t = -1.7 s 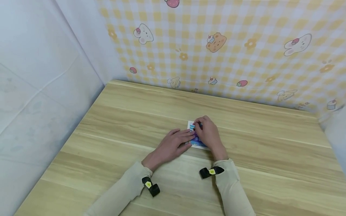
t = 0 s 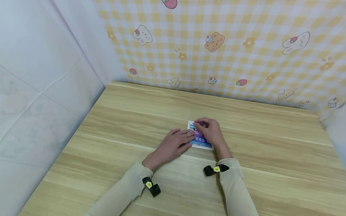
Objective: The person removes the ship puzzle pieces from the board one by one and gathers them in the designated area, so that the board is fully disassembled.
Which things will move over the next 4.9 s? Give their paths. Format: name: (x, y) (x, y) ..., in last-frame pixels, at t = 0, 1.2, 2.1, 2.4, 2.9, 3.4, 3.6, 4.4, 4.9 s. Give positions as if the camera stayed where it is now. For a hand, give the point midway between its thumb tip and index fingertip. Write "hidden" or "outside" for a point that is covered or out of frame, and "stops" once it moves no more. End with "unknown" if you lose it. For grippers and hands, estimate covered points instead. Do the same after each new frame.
white and turquoise striped puzzle piece: (193, 127) (226, 135) (229, 136) stops
right hand: (193, 124) (227, 132) (229, 134) (230, 133) (232, 133) (221, 128) (205, 126) (196, 128) (196, 128)

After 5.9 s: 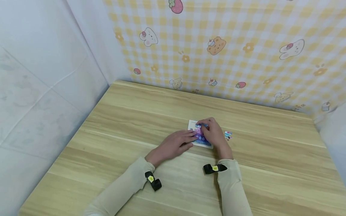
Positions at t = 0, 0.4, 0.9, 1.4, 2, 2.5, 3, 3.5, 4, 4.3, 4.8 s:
blue puzzle piece with ship windows: (198, 126) (200, 125) (200, 125) (200, 126) (214, 127) (243, 136) (245, 140) stops
right hand: (198, 125) (200, 124) (201, 124) (202, 125) (216, 126) (246, 135) (248, 139) (247, 138) (251, 132) (235, 120) (207, 123)

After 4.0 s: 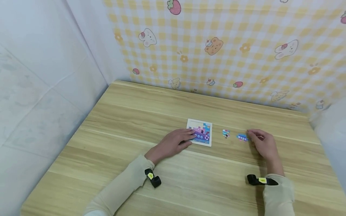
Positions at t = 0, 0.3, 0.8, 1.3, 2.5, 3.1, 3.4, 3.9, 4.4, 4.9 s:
blue sky puzzle piece with cloud: (207, 127) (207, 127) (207, 127) (207, 127) (207, 126) (207, 126) (207, 126) (207, 126) (210, 126) (258, 137)
right hand: (248, 130) (233, 119) (205, 122) (204, 127) (204, 127) (206, 124) (206, 124) (207, 124) (211, 124) (258, 135)

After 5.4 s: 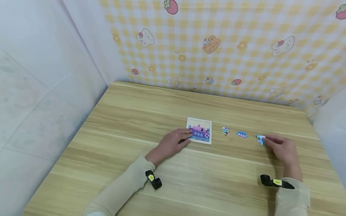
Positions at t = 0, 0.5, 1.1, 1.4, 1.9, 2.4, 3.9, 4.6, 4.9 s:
right hand: (262, 139) (261, 138) (265, 132) (241, 122) (208, 120) (192, 125) (189, 129) stops

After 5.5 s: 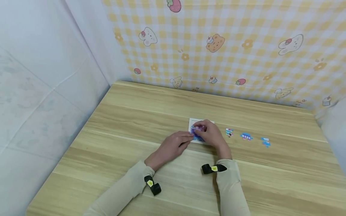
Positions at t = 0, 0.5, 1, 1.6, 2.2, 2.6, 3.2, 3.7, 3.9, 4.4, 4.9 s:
purple ship bow puzzle piece: (194, 130) (194, 129) (195, 129) (196, 128) (197, 128) (203, 127) (248, 135) (258, 142) (245, 142) (228, 142) (228, 142)
left hand: (190, 141) (190, 141) (190, 141) (190, 134) stops
right hand: (193, 129) (193, 129) (194, 127) (195, 126) (196, 125) (203, 124) (251, 134) (259, 141) (246, 141) (229, 141) (228, 140)

